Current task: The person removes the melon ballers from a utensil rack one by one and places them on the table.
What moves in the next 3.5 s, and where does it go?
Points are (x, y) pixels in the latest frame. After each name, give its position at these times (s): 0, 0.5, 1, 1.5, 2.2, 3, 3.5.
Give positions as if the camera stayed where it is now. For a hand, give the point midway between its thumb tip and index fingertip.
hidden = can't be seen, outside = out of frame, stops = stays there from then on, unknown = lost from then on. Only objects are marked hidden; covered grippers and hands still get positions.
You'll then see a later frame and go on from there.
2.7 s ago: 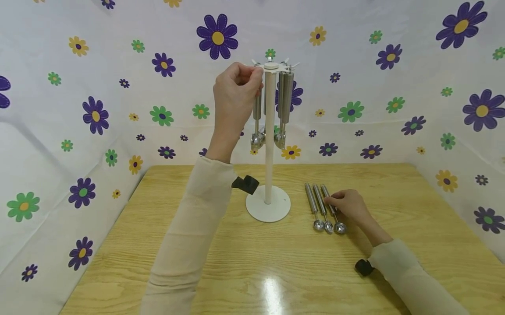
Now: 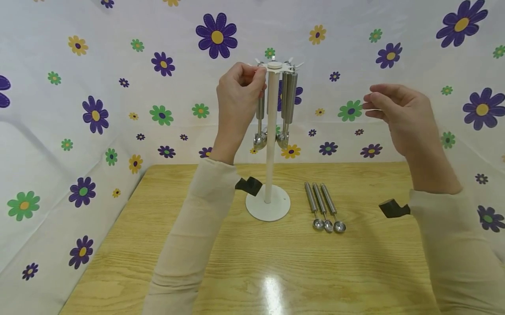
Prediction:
small steel melon baller: (294, 103) (294, 103) (294, 103) (290, 103) (288, 106) (304, 110) (314, 109)
right hand: (365, 95) (335, 95) (306, 97) (289, 95) (283, 102) (298, 102) (311, 102)

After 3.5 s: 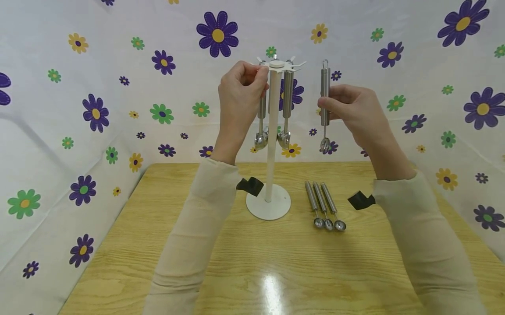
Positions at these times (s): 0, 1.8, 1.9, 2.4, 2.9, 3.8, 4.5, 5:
small steel melon baller: (325, 108) (357, 149) (356, 153) (351, 172) (348, 186) (346, 200) (344, 203) (343, 204)
right hand: (318, 102) (348, 140) (347, 144) (343, 162) (339, 176) (338, 188) (336, 192) (336, 194)

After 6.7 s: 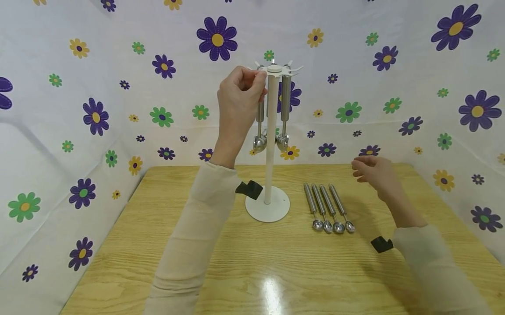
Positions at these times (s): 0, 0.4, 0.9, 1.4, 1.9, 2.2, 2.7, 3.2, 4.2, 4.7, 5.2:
large steel scoop: (285, 110) (285, 110) (285, 110) (285, 110) (285, 110) (285, 110) (285, 110) (284, 111) (282, 115) (282, 117) (286, 121)
right hand: (350, 161) (360, 137) (375, 104) (375, 95) (348, 95) (328, 95) (299, 97) (284, 99) (277, 103) (277, 104) (279, 110)

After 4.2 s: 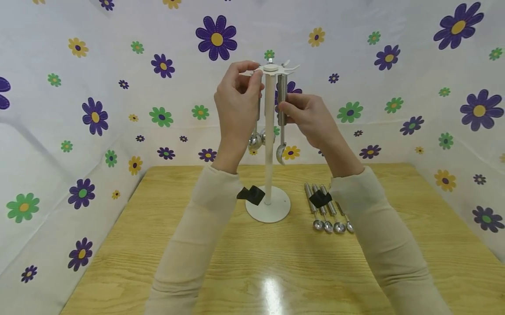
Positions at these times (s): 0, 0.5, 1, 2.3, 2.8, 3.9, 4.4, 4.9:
large steel scoop: (282, 116) (283, 117) (287, 121) (368, 123) (401, 130) (382, 165) (370, 179) (365, 190)
white utensil rack: (269, 146) (270, 148) (264, 150) (258, 148) stops
left hand: (261, 73) (277, 77) (259, 74) (249, 77) stops
right hand: (277, 103) (277, 104) (279, 110) (356, 107) (386, 111) (370, 147) (360, 163) (353, 176)

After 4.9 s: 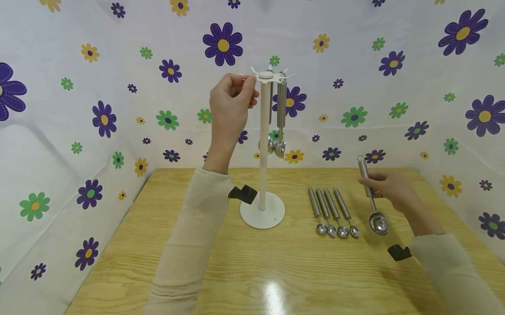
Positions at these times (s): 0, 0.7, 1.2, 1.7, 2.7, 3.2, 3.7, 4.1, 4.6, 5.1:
large steel scoop: (370, 194) (365, 205) (363, 210) (362, 214) stops
right hand: (358, 180) (353, 192) (352, 195) (351, 198) (352, 196) (361, 179) (374, 150) (387, 125) (397, 107) (378, 108)

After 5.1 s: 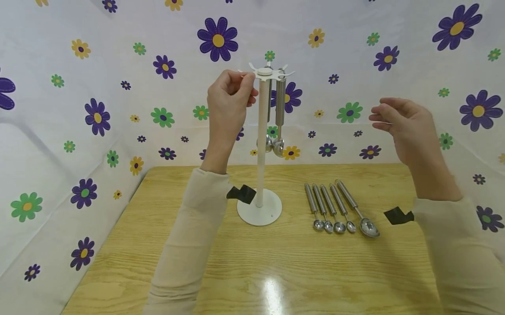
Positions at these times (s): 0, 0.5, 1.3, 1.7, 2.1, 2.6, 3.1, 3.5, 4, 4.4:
medium steel scoop: (280, 115) (280, 115) (280, 115) (278, 115) (277, 118) (282, 118) (291, 116) (302, 116) (332, 117) (357, 123)
right hand: (375, 104) (335, 104) (288, 105) (279, 106) (275, 110) (277, 112) (286, 109) (297, 109) (325, 108) (349, 113)

